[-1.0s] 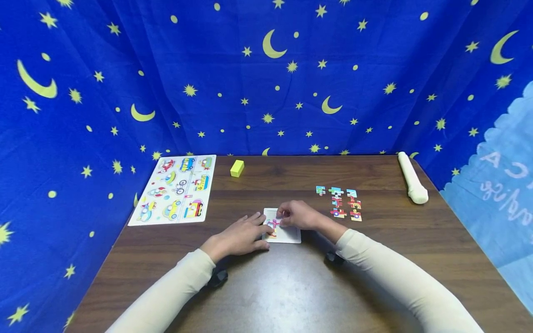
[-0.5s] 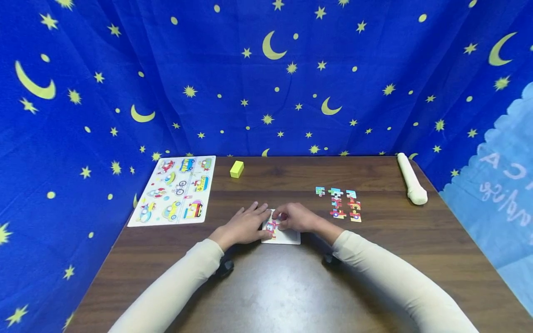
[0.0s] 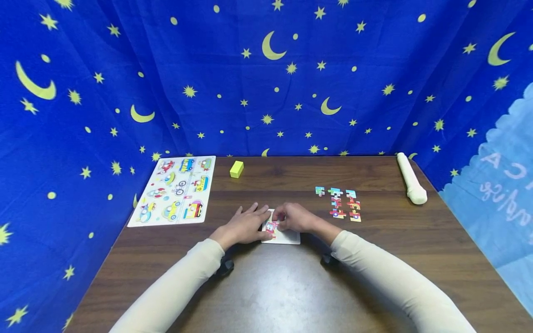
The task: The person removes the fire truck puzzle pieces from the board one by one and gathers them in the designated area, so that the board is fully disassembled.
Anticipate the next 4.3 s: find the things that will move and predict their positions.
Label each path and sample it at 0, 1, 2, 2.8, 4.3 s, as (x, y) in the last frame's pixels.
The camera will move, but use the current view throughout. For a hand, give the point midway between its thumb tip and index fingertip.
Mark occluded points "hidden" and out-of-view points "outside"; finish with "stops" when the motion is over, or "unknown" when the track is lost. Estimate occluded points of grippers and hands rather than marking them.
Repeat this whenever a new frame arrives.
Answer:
pink and blue jigsaw piece: (272, 225) (286, 215) (321, 199) stops
red and cream jigsaw piece: (271, 233) (271, 233) (271, 233) (270, 232) (323, 210)
right hand: (275, 227) (288, 214) (315, 193) (271, 235) (322, 209)

